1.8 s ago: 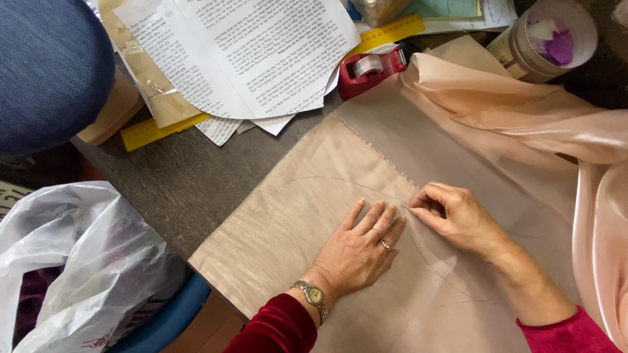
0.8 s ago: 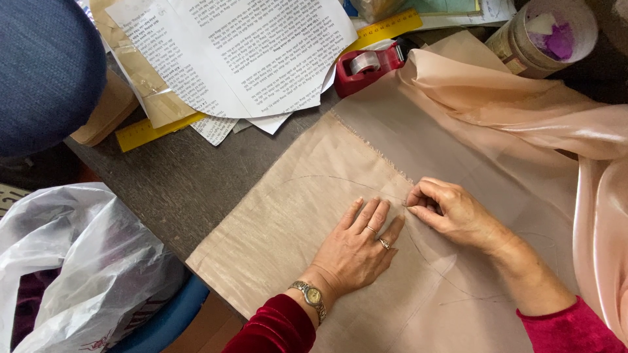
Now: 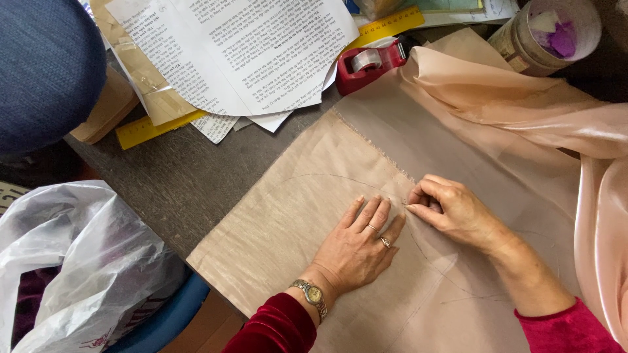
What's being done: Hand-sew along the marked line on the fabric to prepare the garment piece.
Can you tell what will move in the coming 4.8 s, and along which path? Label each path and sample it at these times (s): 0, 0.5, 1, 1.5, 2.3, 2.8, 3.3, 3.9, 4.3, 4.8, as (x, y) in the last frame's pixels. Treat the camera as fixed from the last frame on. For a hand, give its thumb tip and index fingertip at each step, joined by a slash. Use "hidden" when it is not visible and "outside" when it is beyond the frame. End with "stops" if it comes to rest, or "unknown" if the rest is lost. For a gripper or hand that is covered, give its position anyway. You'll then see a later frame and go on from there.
sewing needle with pale thread: (404, 204) (401, 204) (384, 194) (380, 193) (430, 138) (577, 80) outside outside outside outside
left hand: (398, 249)/(405, 216) (397, 248)/(403, 214) (395, 246)/(401, 215) (396, 246)/(398, 220) (396, 245)/(401, 214) (397, 246)/(403, 213) (396, 242)/(403, 211) (392, 239)/(398, 208) stops
right hand: (410, 209)/(414, 206) (406, 207)/(413, 209) (386, 195)/(391, 194) (385, 193)/(390, 194) (426, 141)/(418, 130) (562, 86)/(558, 92) (625, 72)/(608, 80) (620, 104)/(614, 110) outside outside

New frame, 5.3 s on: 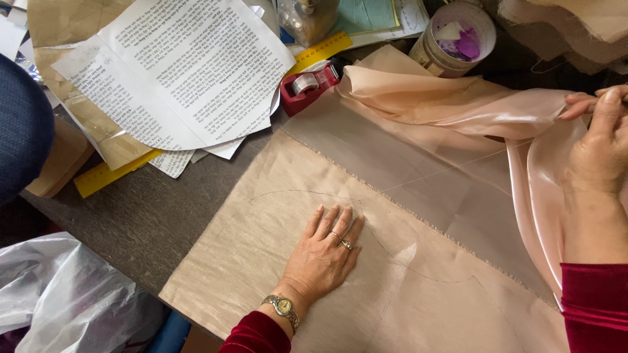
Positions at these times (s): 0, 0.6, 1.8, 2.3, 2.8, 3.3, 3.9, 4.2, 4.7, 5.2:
sewing needle with pale thread: (622, 85) (391, 177) (355, 204) (354, 203) (357, 203) (353, 203) (353, 204) (353, 203) (345, 203) (344, 202)
right hand: (617, 94)/(579, 108) (393, 177)/(393, 177) (363, 203)/(359, 208) (362, 204)/(360, 203) (363, 205)/(361, 203) (359, 206)/(359, 203) (359, 207)/(359, 204) (360, 207)/(360, 204) (352, 205)/(353, 202) (352, 204)/(352, 202)

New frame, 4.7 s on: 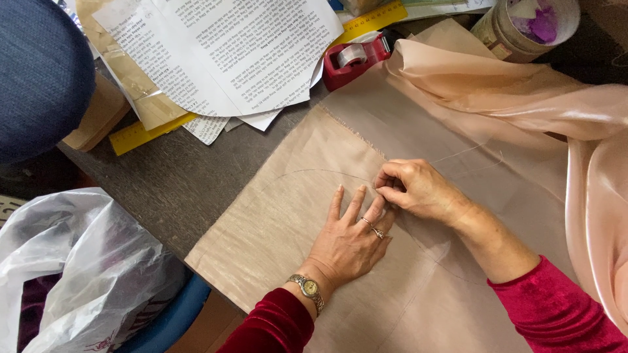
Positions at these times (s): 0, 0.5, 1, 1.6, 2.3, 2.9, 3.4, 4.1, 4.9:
left hand: (387, 241)/(393, 214) (390, 238)/(392, 205) (368, 225)/(362, 189) stops

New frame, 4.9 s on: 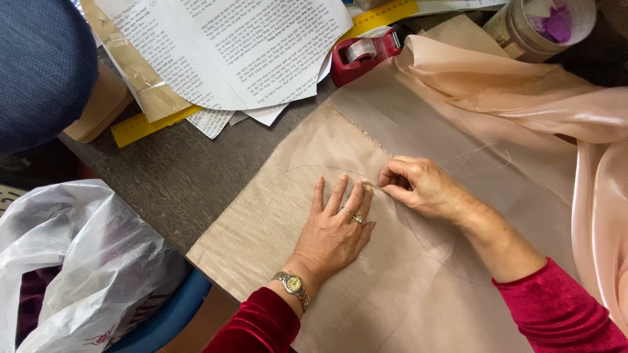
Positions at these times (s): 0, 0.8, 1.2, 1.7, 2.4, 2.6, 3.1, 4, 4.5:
sewing needle with pale thread: (376, 186) (366, 177) (357, 177) (355, 176) (415, 100) (450, 89) (571, 60) outside hidden
right hand: (384, 189)/(385, 186) (372, 181)/(371, 174) (361, 183)/(367, 178) (359, 182)/(365, 177) (415, 98)/(419, 81) (445, 89)/(443, 92) (557, 68)/(548, 74) outside/(613, 94) (627, 109)/(617, 113)

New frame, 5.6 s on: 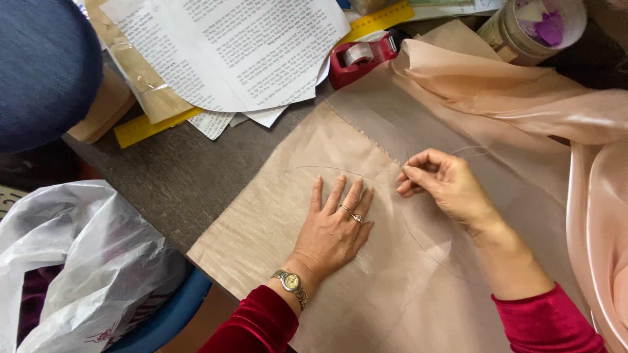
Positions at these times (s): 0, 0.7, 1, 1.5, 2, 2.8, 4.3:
sewing needle with pale thread: (405, 165) (392, 169) (373, 175) (367, 184) (369, 184) (367, 184) (360, 182)
left hand: (371, 225)/(372, 191) (365, 236)/(359, 195) (359, 227)/(355, 190) (362, 224)/(361, 190) stops
right hand: (407, 168)/(405, 167) (400, 172)/(393, 167) (386, 181)/(383, 176) (378, 189)/(375, 187) (381, 189)/(379, 188) (378, 189)/(376, 186) (369, 186)/(368, 182)

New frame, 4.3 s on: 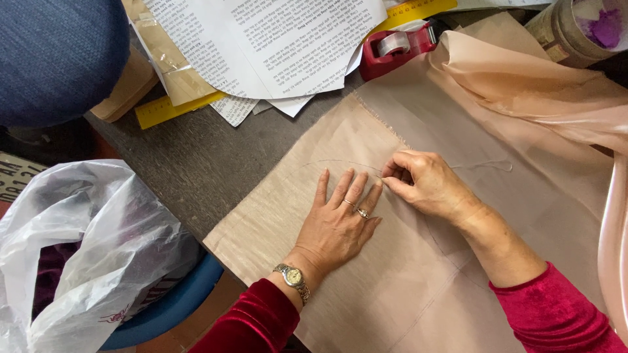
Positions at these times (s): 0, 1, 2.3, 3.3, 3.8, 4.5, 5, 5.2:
sewing needle with pale thread: (379, 177) (377, 177) (374, 173) (343, 152) (466, 62) hidden hidden hidden
right hand: (388, 183)/(388, 178) (387, 182)/(388, 177) (383, 179)/(383, 166) (344, 156)/(349, 147) (461, 65)/(469, 58) outside/(606, 38) outside outside

